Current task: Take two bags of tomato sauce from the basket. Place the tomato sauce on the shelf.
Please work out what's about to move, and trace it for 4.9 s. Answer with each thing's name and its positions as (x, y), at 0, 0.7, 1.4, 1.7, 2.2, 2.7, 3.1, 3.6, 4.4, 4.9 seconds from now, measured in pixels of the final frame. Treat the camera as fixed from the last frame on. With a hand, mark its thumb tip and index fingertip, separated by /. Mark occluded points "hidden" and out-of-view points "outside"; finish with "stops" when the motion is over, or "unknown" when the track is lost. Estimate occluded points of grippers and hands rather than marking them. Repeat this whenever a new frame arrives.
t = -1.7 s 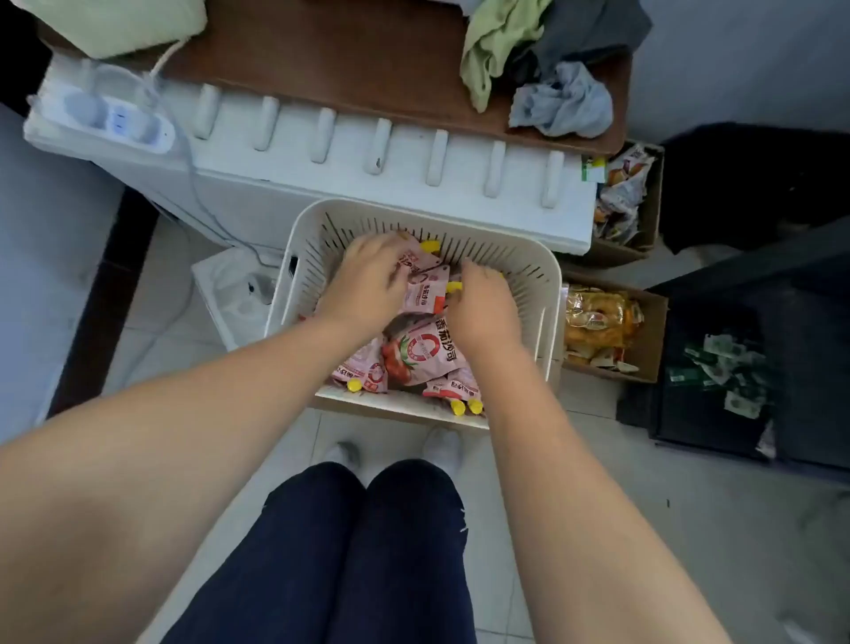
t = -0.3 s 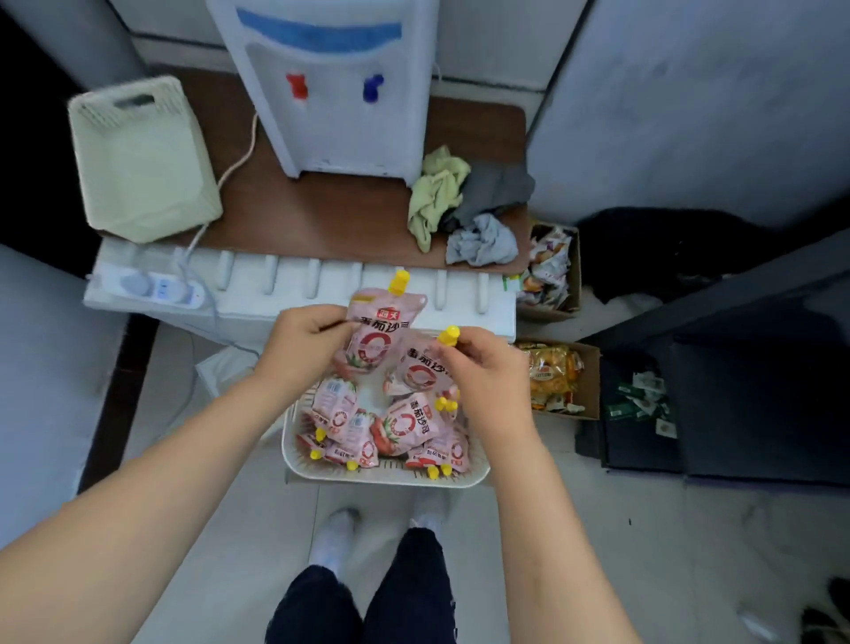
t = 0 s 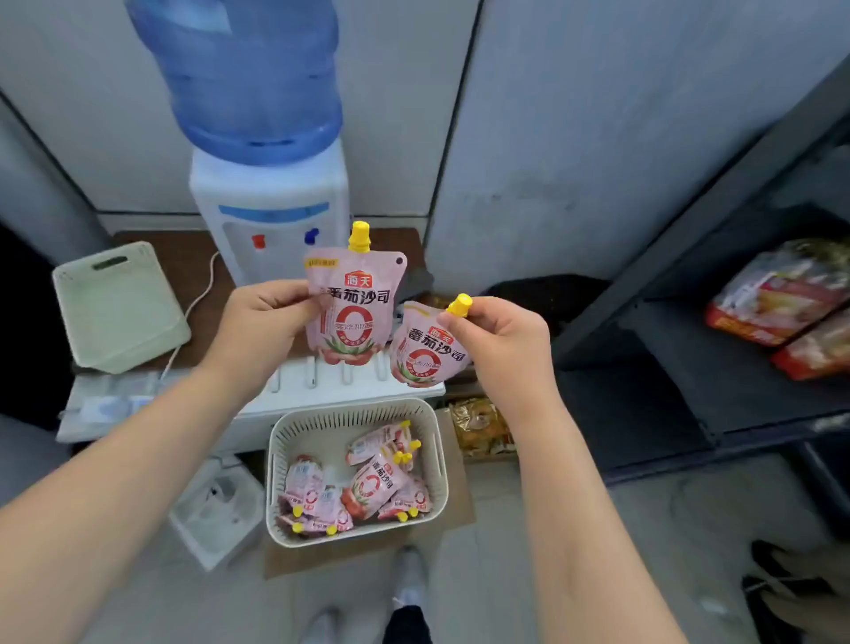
pink tomato sauce pouch: (355, 305) outside hidden hidden hidden hidden hidden hidden hidden hidden
pink tomato sauce pouch: (428, 348) outside hidden hidden hidden hidden hidden hidden hidden hidden
left hand: (328, 301)/(334, 288) outside unknown

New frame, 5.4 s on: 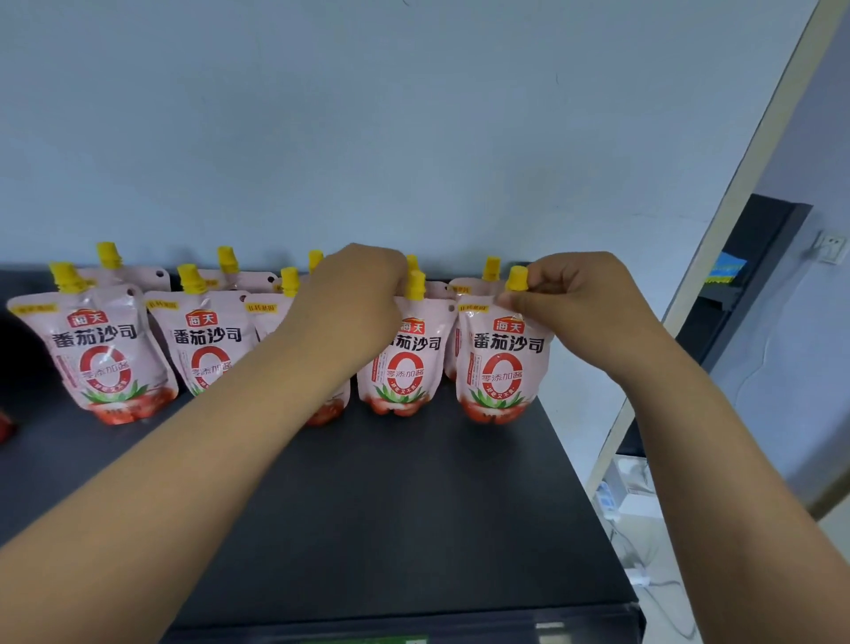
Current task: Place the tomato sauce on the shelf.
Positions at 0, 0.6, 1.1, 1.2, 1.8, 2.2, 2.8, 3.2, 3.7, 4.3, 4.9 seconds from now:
pink tomato sauce pouch: (404, 357) (404, 364) (385, 339) stops
pink tomato sauce pouch: (501, 360) (485, 365) (503, 381) stops
left hand: (372, 292)/(391, 290) (429, 282)/(408, 269) (547, 319)/(519, 276) (612, 342)/(575, 287) outside unknown
right hand: (504, 294)/(510, 300) (488, 307)/(491, 303) (568, 319)/(615, 276) (625, 341)/(687, 294) unknown

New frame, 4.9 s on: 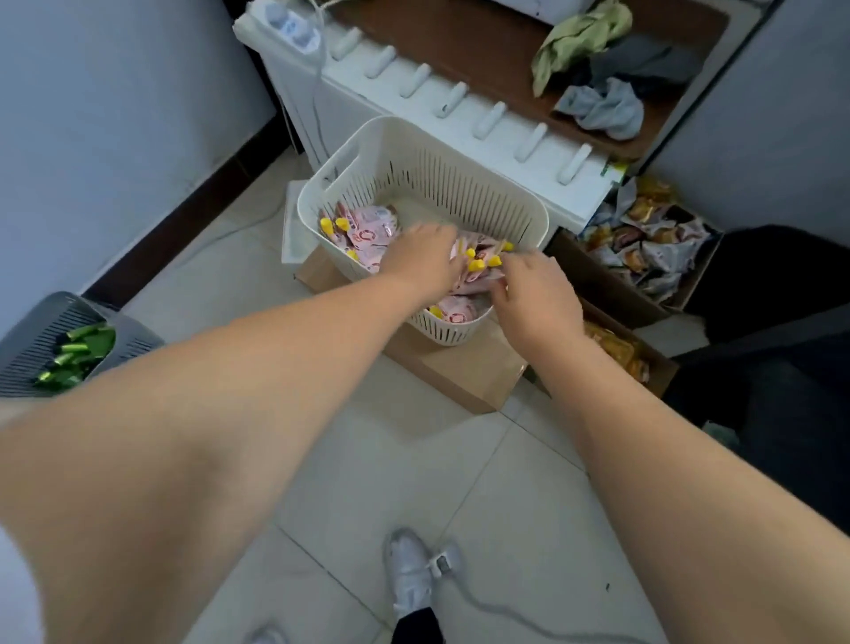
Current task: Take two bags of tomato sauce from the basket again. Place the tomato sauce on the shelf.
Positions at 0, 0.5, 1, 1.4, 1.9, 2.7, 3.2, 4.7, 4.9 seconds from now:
pink tomato sauce pouch: (467, 276) (444, 280) (418, 268) (395, 259) (121, 116) hidden hidden hidden hidden
pink tomato sauce pouch: (486, 252) (486, 252) (436, 241) (420, 238) outside hidden hidden hidden hidden
left hand: (460, 255)/(450, 241) (443, 252)/(458, 251) (414, 234)/(425, 236) (370, 235)/(370, 236) (68, 36)/(74, 48) unknown
right hand: (496, 280)/(505, 280) (481, 275)/(488, 250) (459, 255)/(453, 260) (451, 238)/(459, 245) outside unknown

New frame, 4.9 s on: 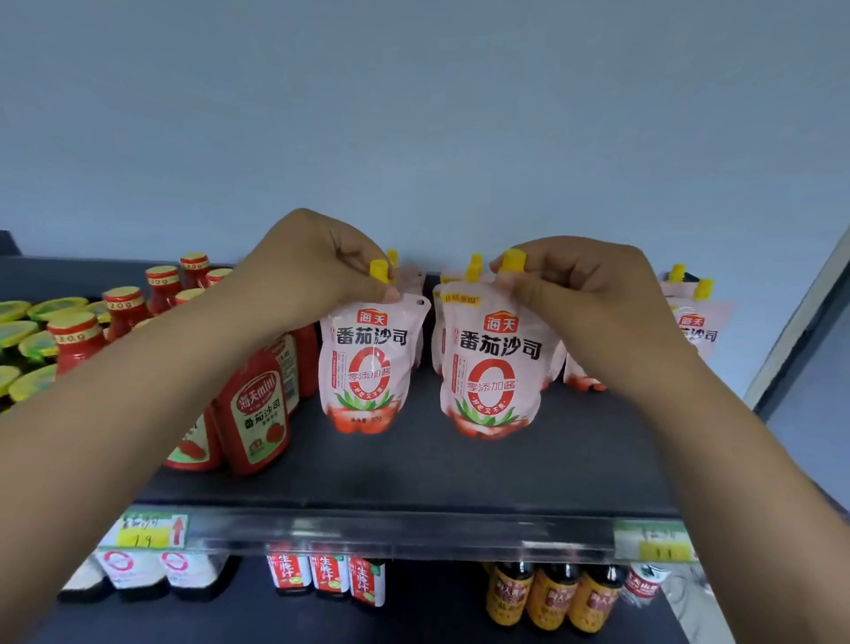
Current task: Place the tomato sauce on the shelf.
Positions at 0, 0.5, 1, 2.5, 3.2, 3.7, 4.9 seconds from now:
pink tomato sauce pouch: (368, 363) (367, 363) (370, 357) (387, 318) hidden hidden hidden
pink tomato sauce pouch: (494, 360) (450, 377) (440, 381) (358, 394) hidden hidden hidden
left hand: (398, 290)/(391, 274) (387, 310)/(377, 298) (380, 307)/(380, 296) (378, 272)/(367, 286) outside unknown
right hand: (508, 275)/(500, 277) (472, 299)/(461, 297) (455, 311)/(448, 309) (398, 322)/(404, 294) outside unknown

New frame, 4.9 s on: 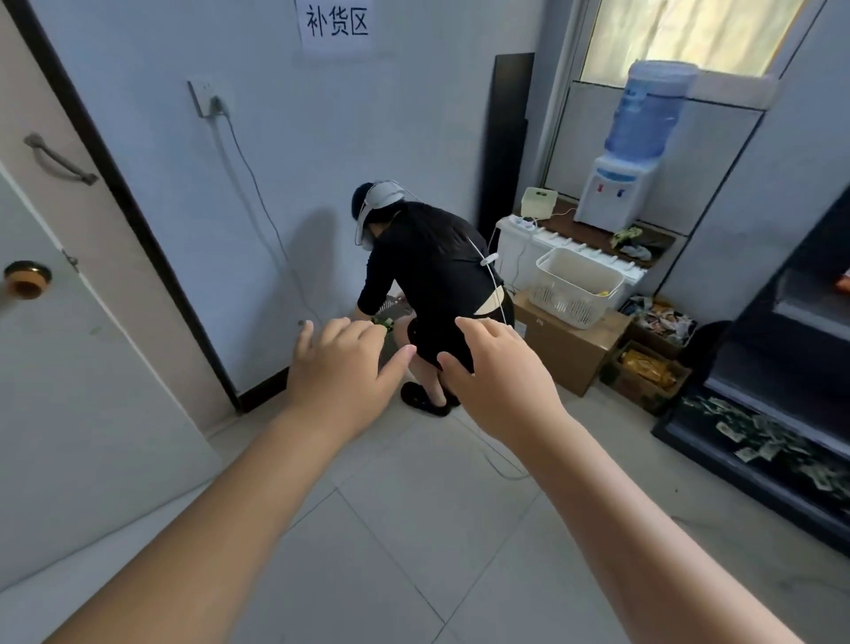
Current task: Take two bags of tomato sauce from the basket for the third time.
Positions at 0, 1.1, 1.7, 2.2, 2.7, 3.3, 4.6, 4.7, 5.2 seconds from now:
pink tomato sauce pouch: hidden hidden hidden hidden hidden hidden (565, 277) (569, 270) (559, 198)
pink tomato sauce pouch: hidden hidden hidden hidden (594, 298) (594, 298) (585, 287) (585, 276) (579, 209)
left hand: (406, 350)/(379, 350) (495, 301)/(483, 288) (605, 295)/(583, 291) (629, 256)/(609, 263) (631, 229)/(613, 238) (601, 235)/(583, 240) (559, 276)/(559, 279) (562, 268)/(561, 270) (553, 197)/(553, 198)
right hand: (447, 356)/(460, 335) (530, 323)/(566, 300) (638, 304)/(660, 292) (663, 260)/(673, 252) (663, 232)/(666, 230) (611, 253)/(608, 248) (596, 276)/(593, 276) (593, 265)/(594, 265) (583, 197)/(584, 196)

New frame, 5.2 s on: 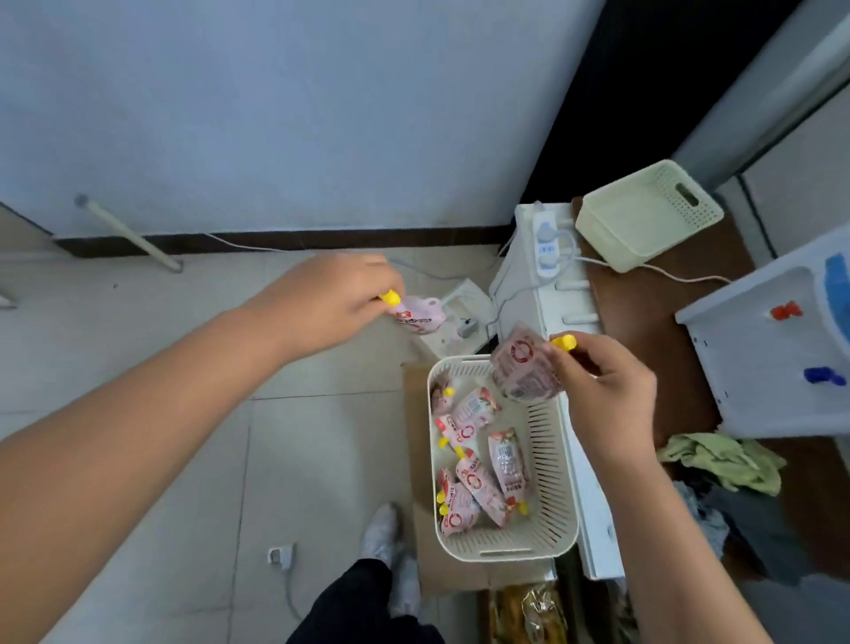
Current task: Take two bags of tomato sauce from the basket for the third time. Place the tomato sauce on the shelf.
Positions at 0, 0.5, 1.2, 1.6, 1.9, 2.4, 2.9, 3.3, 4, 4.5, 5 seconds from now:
pink tomato sauce pouch: (418, 315) outside outside hidden hidden hidden hidden hidden hidden hidden hidden
pink tomato sauce pouch: (525, 367) (302, 293) outside outside hidden hidden hidden hidden hidden hidden hidden
left hand: (389, 301)/(393, 300) outside outside unknown
right hand: (551, 351)/(553, 349) (280, 239)/(281, 207) outside unknown

